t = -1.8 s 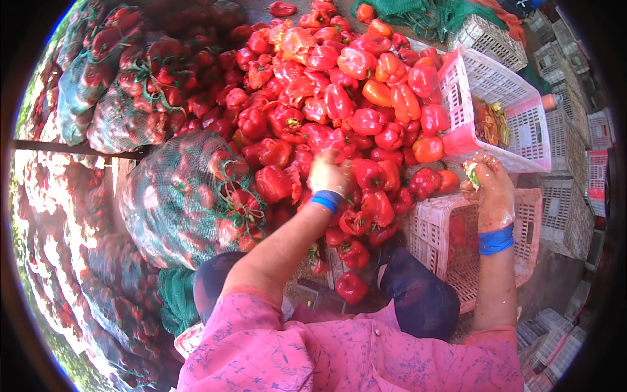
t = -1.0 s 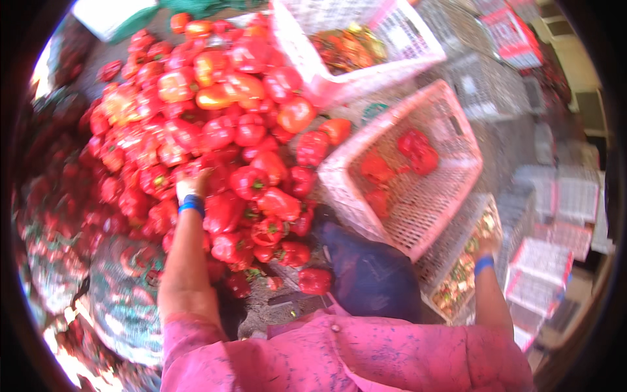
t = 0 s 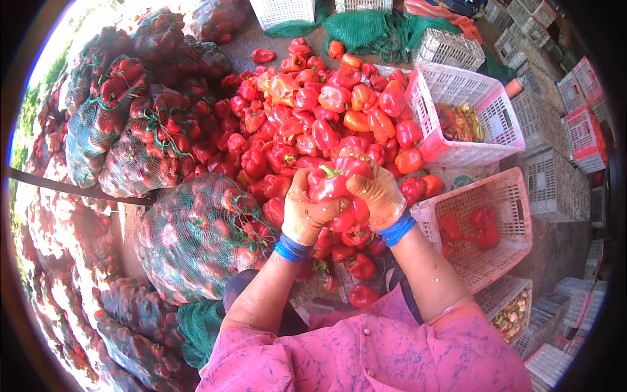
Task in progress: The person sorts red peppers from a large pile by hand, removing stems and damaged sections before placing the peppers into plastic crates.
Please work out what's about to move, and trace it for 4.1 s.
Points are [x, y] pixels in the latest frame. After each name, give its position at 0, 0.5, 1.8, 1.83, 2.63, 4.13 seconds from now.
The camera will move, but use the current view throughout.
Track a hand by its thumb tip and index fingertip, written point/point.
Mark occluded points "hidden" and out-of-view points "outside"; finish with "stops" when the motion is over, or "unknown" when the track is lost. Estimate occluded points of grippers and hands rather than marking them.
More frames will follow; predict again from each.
large red pepper: [335, 182] [325, 179] [341, 197] [341, 197] [334, 189] [475, 238]
left hand: [346, 204]/[325, 174] [308, 179]/[331, 165] [340, 197]/[340, 182] [338, 196]/[338, 181] [328, 204]/[323, 184] [478, 230]/[471, 222]
right hand: [352, 179]/[343, 155] [308, 204]/[333, 148] [357, 164]/[338, 162] [357, 165]/[338, 162] [332, 166]/[333, 160] [526, 327]/[517, 315]

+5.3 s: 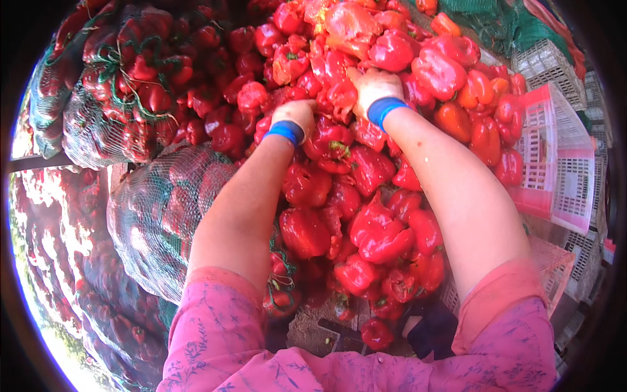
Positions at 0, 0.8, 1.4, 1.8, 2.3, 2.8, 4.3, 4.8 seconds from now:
split orange-red pepper: [348, 78] [423, 152] [521, 240] [539, 278] [534, 269] [564, 267] hidden hidden
torn red pepper piece: [292, 100] [325, 147] [460, 269] [479, 290] [469, 292] [417, 267] hidden hidden
left hand: [305, 118]/[314, 109] [313, 138]/[324, 120] [503, 243]/[480, 234] [509, 262]/[491, 289] [483, 305]/[484, 268] [422, 261]/[425, 247] [535, 375]/[536, 367] [450, 242]/[437, 225]
right hand: [362, 101]/[359, 76] [447, 140]/[436, 136] [532, 247]/[521, 234] [545, 319]/[547, 293] [541, 296]/[538, 280] [575, 282]/[573, 263] [516, 329]/[519, 322] [531, 315]/[532, 302]

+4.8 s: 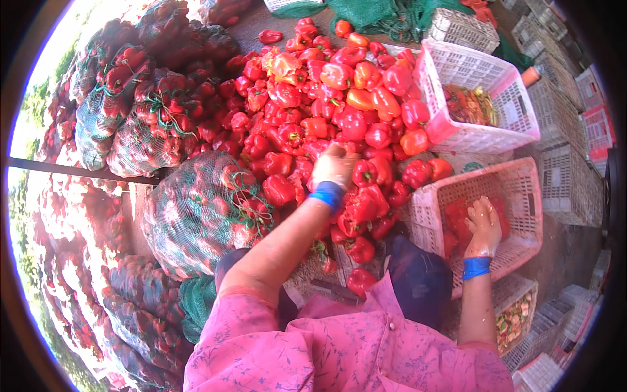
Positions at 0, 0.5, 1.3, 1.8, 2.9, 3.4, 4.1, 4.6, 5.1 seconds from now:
soft red pepper: hidden [292, 134] [308, 130] [316, 150] [338, 163] [427, 198] hidden hidden hidden
pale pepper core with stem: hidden hidden hidden [333, 156] [372, 118] [521, 258] hidden hidden hidden
broken red pepper: hidden hidden hidden hidden hidden hidden hidden [259, 125] [245, 126]
left hand: [354, 157]/[346, 153] [298, 139]/[291, 128] [308, 118]/[318, 117] [315, 156]/[310, 144] [324, 151]/[326, 136] [424, 184]/[429, 175] [289, 132]/[278, 124] [273, 125]/[269, 125] [252, 126]/[251, 123]
right hand: [481, 206]/[482, 200] [407, 160]/[409, 153] [315, 120]/[314, 108] [331, 126]/[325, 127] [376, 89]/[371, 91] [540, 237]/[533, 239] [519, 257]/[525, 256] [387, 131]/[387, 116] [301, 152]/[297, 140]

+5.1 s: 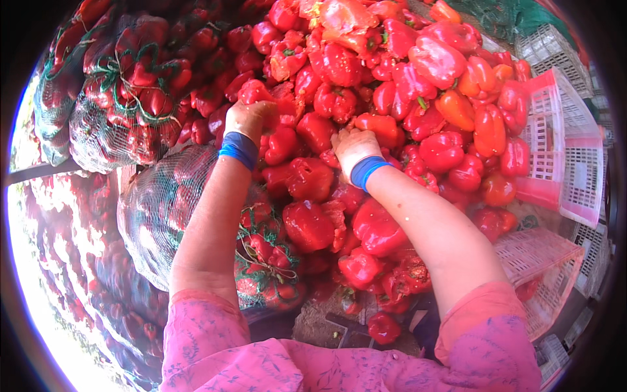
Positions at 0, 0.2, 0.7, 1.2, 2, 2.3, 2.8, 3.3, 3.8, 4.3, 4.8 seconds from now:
pink plastic crate: [529, 274] [529, 274] [529, 274] [529, 274] [529, 274] [529, 274] [512, 271] [505, 265] [520, 279] [521, 283] [495, 259]
broken red pepper: [261, 98] [255, 103] [380, 144] [536, 334] [516, 345] [497, 349] [491, 330] hidden hidden hidden hidden
red pepper piece: [338, 149] [332, 155] [522, 239] [547, 359] hidden hidden hidden hidden hidden hidden hidden
left hand: [273, 107]/[272, 102] [257, 108]/[257, 103] [402, 191]/[410, 174] [539, 369]/[548, 349] [525, 377]/[520, 375] [510, 382]/[514, 372] [511, 305]/[496, 289] [497, 292]/[487, 294] [561, 326]/[566, 318] [383, 222]/[392, 207] [332, 252]/[337, 239]
right hand: [345, 159]/[341, 138] [343, 159]/[344, 151] [504, 263]/[500, 238] [537, 363]/[552, 357] [520, 386]/[527, 381] [516, 376]/[513, 371] outside [484, 339]/[473, 338] [538, 347]/[534, 339] [525, 353]/[524, 349] [491, 325]/[483, 326]

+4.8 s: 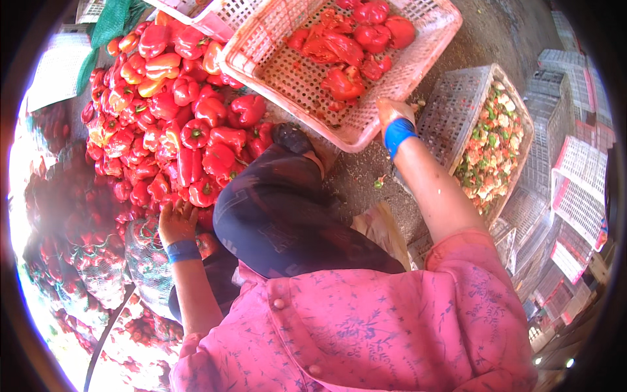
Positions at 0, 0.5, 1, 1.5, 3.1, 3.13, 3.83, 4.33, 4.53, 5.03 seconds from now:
pink plastic crate: [341, 61] [346, 39] [370, 47] [394, 58] [380, 58] [379, 58] [377, 64] [380, 52] [377, 51] [355, 35]
small whole red pepper: hidden hidden [298, 204] [298, 204] [287, 186] [282, 182] [201, 89] stops
damaged orange-green pepper: hidden hidden hidden hidden hidden hidden [259, 218] [247, 222] [238, 217] [189, 200]
left hand: [164, 208]/[172, 199] [258, 234]/[257, 230] [172, 227]/[186, 230] [179, 236]/[188, 233] [317, 199]/[294, 191] [314, 196]/[288, 188] [261, 208]/[260, 219] [258, 224]/[257, 225] [260, 235]/[257, 229] [204, 208]/[193, 208]
right hand: [377, 102]/[377, 111] [385, 94]/[389, 107] [412, 95]/[417, 112] [426, 99]/[435, 117] [418, 100]/[430, 119] [417, 101]/[429, 119] [422, 99]/[430, 113] [422, 100]/[428, 113] [418, 101]/[431, 115] [400, 81]/[403, 97]

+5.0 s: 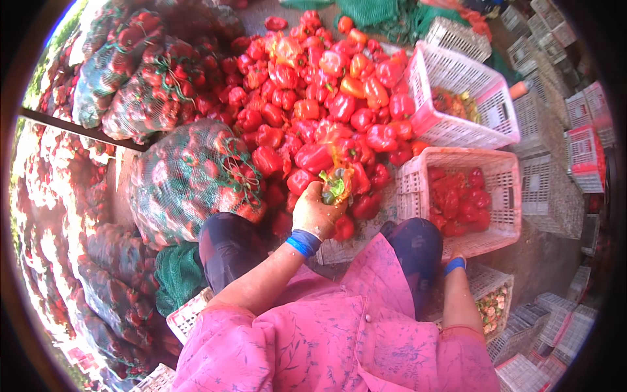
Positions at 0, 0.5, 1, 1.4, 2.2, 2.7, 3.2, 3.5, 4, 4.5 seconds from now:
damaged orange-green pepper: [336, 185] [348, 184] [329, 122] [322, 112] [326, 128] [330, 126] [316, 136] [305, 132] [314, 143] [337, 157]
green pepper stem with seedy core: [330, 184] [350, 200] [336, 137] [330, 122] [351, 138] [346, 134] [320, 133] [348, 130] [400, 133] hidden
left hand: [341, 201]/[329, 191] [352, 205]/[331, 183] [337, 139]/[336, 134] [321, 120]/[321, 114] [338, 131]/[341, 136] [334, 114]/[341, 120] [311, 110]/[324, 113] [307, 115]/[309, 112] [312, 118]/[315, 117] [324, 122]/[335, 129]
right hand: [456, 248]/[447, 258] [355, 179]/[358, 155] [345, 123]/[345, 118] [341, 103]/[331, 108] [350, 112]/[338, 130] [344, 110]/[339, 109] [326, 127]/[325, 107] [357, 110]/[342, 116] [412, 118]/[403, 120] [508, 251]/[513, 248]

